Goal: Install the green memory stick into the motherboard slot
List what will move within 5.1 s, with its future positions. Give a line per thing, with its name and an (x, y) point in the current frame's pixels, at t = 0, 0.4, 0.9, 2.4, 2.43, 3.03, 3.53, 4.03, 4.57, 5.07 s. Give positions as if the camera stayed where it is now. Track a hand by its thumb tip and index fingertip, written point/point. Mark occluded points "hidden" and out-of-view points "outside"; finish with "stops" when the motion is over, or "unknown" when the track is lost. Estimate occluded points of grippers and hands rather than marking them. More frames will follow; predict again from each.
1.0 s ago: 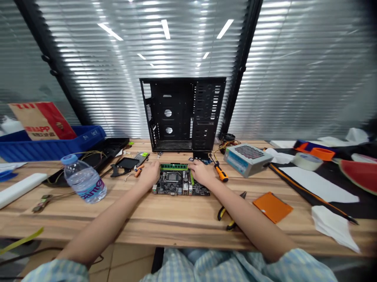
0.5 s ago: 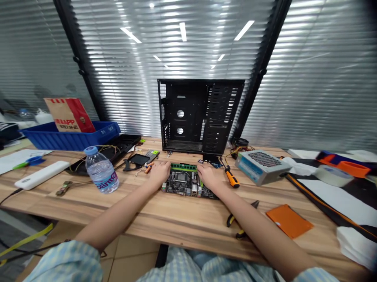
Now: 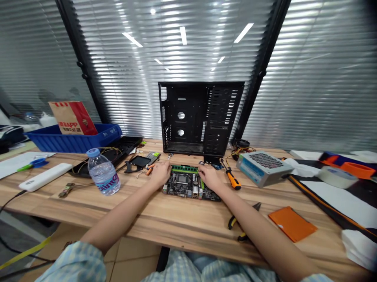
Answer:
right hand: (200, 172)/(198, 173) (202, 166)/(205, 170) (199, 165)/(208, 164) (199, 167)/(203, 162) (199, 166)/(203, 162) (200, 166)/(203, 162) (201, 166)/(203, 163) (201, 166)/(204, 164) (201, 166)/(207, 163) (199, 166)/(198, 167)

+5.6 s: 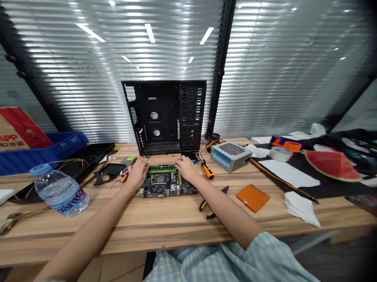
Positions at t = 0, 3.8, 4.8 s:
green memory stick: (162, 167) (178, 161) (183, 155)
right hand: (176, 165)/(176, 166) (172, 174)/(177, 168) (175, 168)/(178, 163)

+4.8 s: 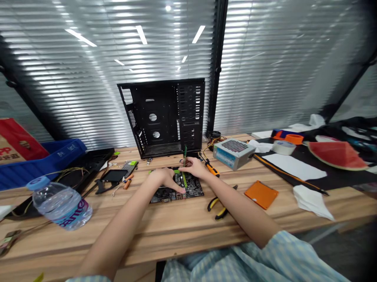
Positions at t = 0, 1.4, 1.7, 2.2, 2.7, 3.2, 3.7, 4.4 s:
green memory stick: (186, 156) (184, 158) (185, 158) (180, 159) (185, 158) (181, 159) (186, 158) (180, 162)
right hand: (179, 170)/(181, 164) (178, 173)/(182, 168) (179, 174)/(183, 169) (180, 174)/(181, 171) (181, 172)/(183, 169) (183, 174)/(181, 171) (183, 171)/(182, 167) (183, 176)/(182, 172)

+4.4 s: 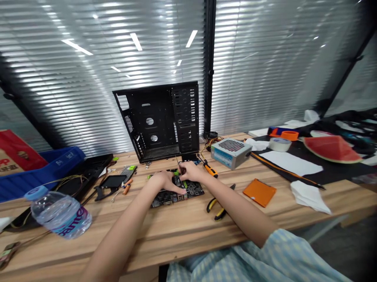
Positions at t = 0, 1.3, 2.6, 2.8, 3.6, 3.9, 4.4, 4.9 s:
green memory stick: (178, 164) (181, 161) (183, 159) (182, 158) (185, 161) stops
right hand: (181, 178)/(181, 175) (180, 173)/(180, 170) (178, 173)/(180, 168) (178, 172)/(180, 168) (177, 157)/(180, 160) (178, 151)/(184, 157) (183, 148)/(186, 158) (182, 150)/(184, 159)

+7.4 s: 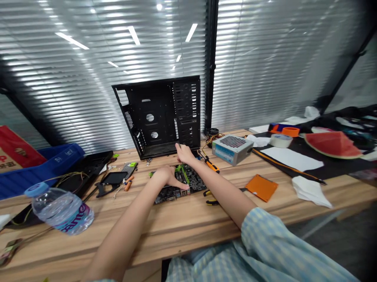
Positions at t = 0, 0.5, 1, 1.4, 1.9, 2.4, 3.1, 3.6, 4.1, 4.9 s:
green memory stick: (179, 153) (177, 152) (181, 138) (187, 155) (185, 157) (183, 159) (179, 158) (180, 158) (184, 149) (183, 154)
right hand: (175, 143)/(174, 153) (169, 142)/(171, 153) (173, 123)/(175, 136) (186, 140)/(185, 151) (183, 146)/(183, 155) (180, 149)/(180, 157) (175, 152)/(175, 158) (177, 152)/(176, 158) (179, 134)/(177, 144) (179, 145)/(178, 153)

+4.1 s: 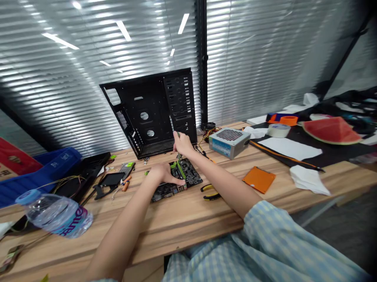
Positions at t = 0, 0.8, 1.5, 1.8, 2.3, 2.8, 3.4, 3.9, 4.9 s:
green memory stick: (178, 146) (179, 152) (172, 154) (173, 154) (175, 149) (183, 153) (181, 156) stops
right hand: (173, 132)/(171, 142) (174, 143)/(173, 151) (169, 148)/(169, 153) (169, 148)/(169, 153) (170, 139)/(170, 147) (185, 136)/(183, 142) (174, 140)/(175, 150) (173, 147)/(171, 153) (175, 146)/(173, 153)

